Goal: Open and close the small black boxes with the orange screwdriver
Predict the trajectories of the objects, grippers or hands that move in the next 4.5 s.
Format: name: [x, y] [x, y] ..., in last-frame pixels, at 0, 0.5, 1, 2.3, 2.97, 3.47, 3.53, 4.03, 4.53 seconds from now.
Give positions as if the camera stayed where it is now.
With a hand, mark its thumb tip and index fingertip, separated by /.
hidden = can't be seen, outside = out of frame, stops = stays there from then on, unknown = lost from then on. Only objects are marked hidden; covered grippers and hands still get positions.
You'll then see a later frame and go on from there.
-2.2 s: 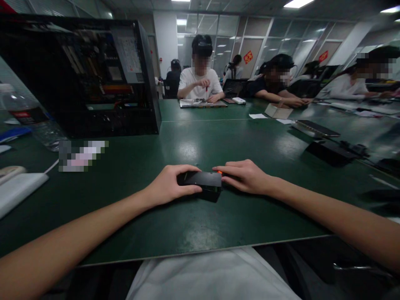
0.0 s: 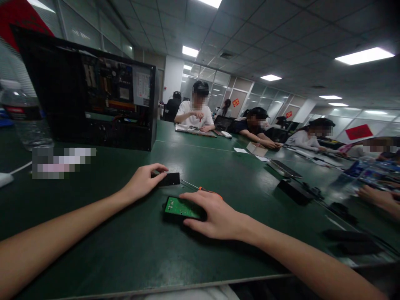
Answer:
small black box with circuit board: [183, 211] [270, 165] hidden [268, 172] stops
flat black box lid: [166, 178] [180, 189] [183, 194] [273, 165] [271, 165] [269, 165] [270, 166] [268, 163] [267, 167]
left hand: [169, 173]/[168, 172] [183, 188]/[183, 182] [184, 192]/[183, 189] [180, 180]/[183, 189] [181, 184]/[182, 194] [182, 185]/[182, 196] [182, 185]/[182, 197] [182, 190]/[182, 200] [183, 191]/[182, 202]
right hand: [186, 223]/[179, 197] [266, 165]/[269, 164] unknown

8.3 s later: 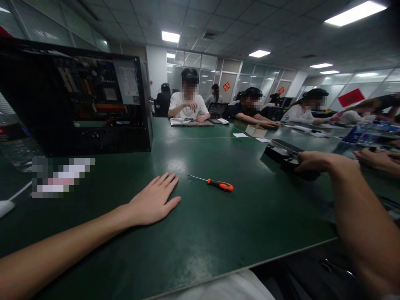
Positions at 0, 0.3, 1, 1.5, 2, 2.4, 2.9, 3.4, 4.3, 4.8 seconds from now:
orange and black screwdriver: [211, 182] [211, 182] [210, 181] [212, 159] [209, 162] [211, 165] [210, 165] [203, 179] [202, 179] [205, 185]
small black box with circuit board: [299, 168] [232, 169] [189, 203] [196, 205] [196, 206] [196, 206] [197, 205] [196, 206] [194, 207] [192, 208]
flat black box lid: [300, 163] [239, 158] [190, 195] [195, 197] [195, 198] [194, 197] [195, 197] [195, 198] [195, 199] [192, 200]
left hand: [181, 198]/[180, 180] [184, 206]/[180, 175] [191, 204]/[192, 191] [199, 209]/[200, 192] [198, 210]/[200, 192] stops
right hand: [296, 166]/[298, 163] [245, 171]/[246, 163] [216, 187]/[212, 181] [211, 158]/[209, 151] [207, 160]/[204, 156] [213, 165]/[201, 160] [211, 169]/[200, 156] [200, 178]/[198, 168] [203, 175]/[192, 172] [211, 185]/[205, 187]

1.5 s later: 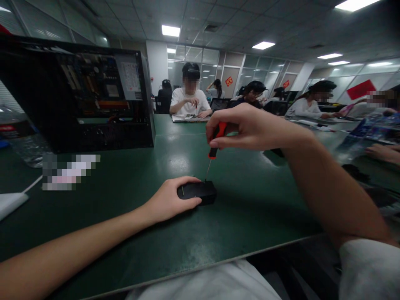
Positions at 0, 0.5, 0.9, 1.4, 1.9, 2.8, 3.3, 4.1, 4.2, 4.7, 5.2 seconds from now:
orange and black screwdriver: [214, 150] [211, 154] [212, 156] [212, 156] [205, 169] [204, 169] [207, 175] [230, 172] [229, 171] [225, 173] [216, 175]
right hand: [212, 148]/[211, 142] [209, 151]/[206, 148] [215, 156]/[203, 151] [213, 160]/[201, 148] [202, 168]/[200, 159] [204, 165]/[194, 163] [213, 175]/[207, 177] [231, 175]/[230, 172] [230, 175]/[229, 172] [226, 178]/[224, 176] [217, 176]/[212, 172]

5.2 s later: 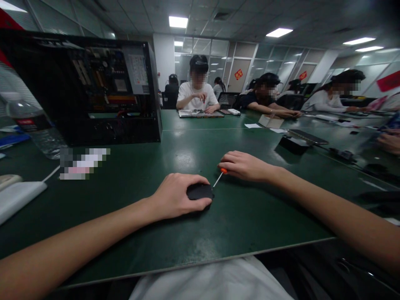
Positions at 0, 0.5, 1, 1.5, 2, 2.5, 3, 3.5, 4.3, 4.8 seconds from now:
orange and black screwdriver: [224, 171] [229, 172] [225, 181] [225, 181] [225, 182] [227, 181] [225, 176] [221, 176] hidden hidden
small black box with circuit board: [201, 196] [201, 198] [202, 194] [197, 194] [201, 192] [202, 192] [202, 193] [198, 194] [192, 193] [191, 194]
flat black box lid: [200, 191] [200, 193] [201, 189] [195, 188] [200, 186] [201, 185] [201, 186] [193, 171] [175, 163] [178, 160]
left hand: [209, 201]/[210, 187] [210, 202]/[210, 187] [211, 201]/[211, 185] [201, 201]/[201, 184] [207, 199]/[207, 179] [207, 200]/[208, 180] [205, 196]/[208, 179] [200, 173]/[204, 166] [177, 159]/[175, 166] [183, 166]/[183, 168]
right hand: [224, 172]/[219, 168] [230, 169]/[225, 166] [226, 189]/[222, 180] [224, 189]/[229, 184] [223, 190]/[230, 186] [223, 189]/[234, 188] [222, 183]/[226, 178] [221, 182]/[218, 177] [204, 219]/[194, 183] [193, 211]/[187, 185]

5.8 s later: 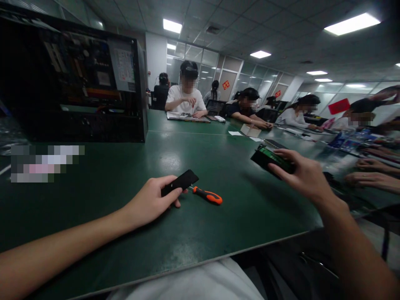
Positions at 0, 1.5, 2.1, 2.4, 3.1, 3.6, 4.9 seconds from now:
orange and black screwdriver: [201, 193] [201, 193] [201, 193] [201, 193] [201, 193] [201, 193] [198, 203]
small black box with circuit board: [273, 162] [286, 170] stops
flat black box lid: [180, 182] [182, 186] [293, 163] [292, 163] [292, 163] hidden [287, 160]
left hand: [185, 190]/[185, 193] [181, 188]/[184, 183] [182, 202]/[184, 206] stops
right hand: [270, 167]/[272, 155] [192, 185]/[183, 190] [293, 164]/[293, 162] [293, 165]/[292, 163] [296, 167]/[292, 164] unknown

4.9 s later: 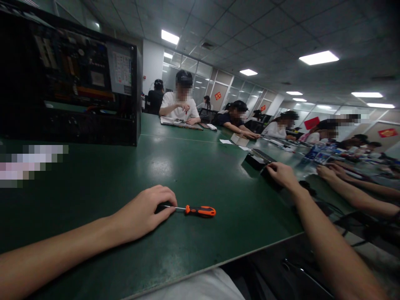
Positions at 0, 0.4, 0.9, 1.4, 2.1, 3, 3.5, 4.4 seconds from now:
orange and black screwdriver: [191, 210] [191, 207] [177, 169] [188, 165] [186, 162] [190, 169] [198, 161] [203, 182]
small black box with circuit board: [255, 162] [255, 161] [182, 180] [176, 191] [176, 193] [175, 194] [175, 194] [169, 198]
flat black box lid: [257, 157] [257, 156] [182, 174] [176, 184] [176, 186] [174, 186] [174, 187] [168, 191]
left hand: [175, 207]/[177, 212] [176, 200]/[174, 209] [161, 171]/[161, 178] [171, 180]/[172, 179] [176, 194]/[176, 183] [177, 195]/[172, 178] [176, 192]/[176, 184] [179, 200]/[177, 188]
right hand: [268, 167]/[267, 168] [254, 160]/[259, 159] [191, 184]/[187, 175] [192, 157]/[193, 156] [183, 157]/[184, 155] [190, 176]/[190, 171] [197, 161]/[197, 161] [206, 187]/[204, 181]

